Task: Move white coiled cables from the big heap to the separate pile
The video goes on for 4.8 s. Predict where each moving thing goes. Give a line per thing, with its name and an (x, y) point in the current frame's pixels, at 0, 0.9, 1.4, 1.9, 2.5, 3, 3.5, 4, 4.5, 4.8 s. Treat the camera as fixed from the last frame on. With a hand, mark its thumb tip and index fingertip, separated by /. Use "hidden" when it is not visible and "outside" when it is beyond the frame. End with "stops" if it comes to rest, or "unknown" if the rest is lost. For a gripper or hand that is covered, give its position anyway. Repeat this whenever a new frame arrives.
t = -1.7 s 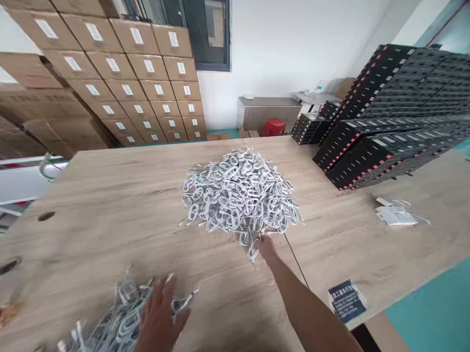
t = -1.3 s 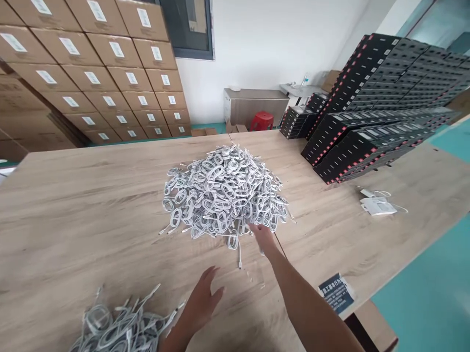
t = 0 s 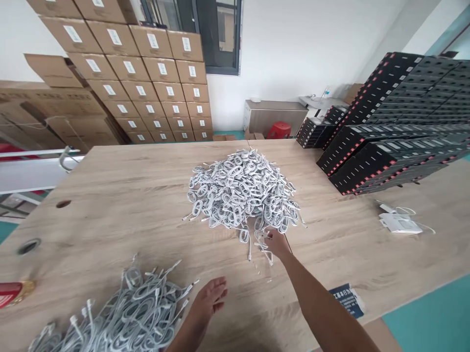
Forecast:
white coiled cable: hidden (274, 250) (274, 250) (274, 250) (277, 257) (280, 226) hidden hidden hidden hidden
white coiled cable: (245, 236) (250, 238) (279, 241) (199, 274) outside hidden hidden hidden hidden hidden
white coiled cable: hidden hidden hidden hidden hidden (292, 218) (293, 235) hidden hidden hidden
left hand: (226, 282)/(228, 279) (176, 310)/(181, 291) (238, 210)/(234, 214) (203, 269)/(203, 270) (133, 332)/(129, 317) unknown

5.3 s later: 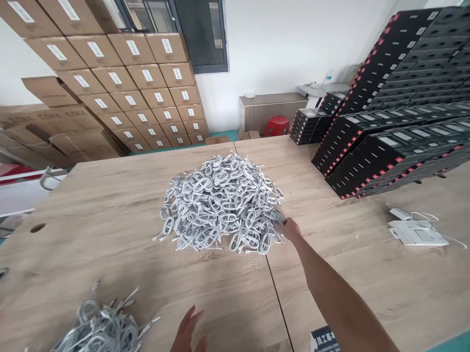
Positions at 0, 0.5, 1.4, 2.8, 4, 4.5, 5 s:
white coiled cable: (278, 219) (279, 266) (258, 320) (132, 319) stops
white coiled cable: hidden hidden (224, 265) outside (221, 309) (240, 235) hidden
left hand: (202, 330)/(204, 311) (219, 318)/(223, 309) unknown
right hand: (279, 225)/(281, 223) (279, 270)/(283, 278) (254, 309)/(261, 307) outside/(153, 349) (221, 299)/(225, 301) (230, 245)/(240, 230) (266, 243)/(268, 234)

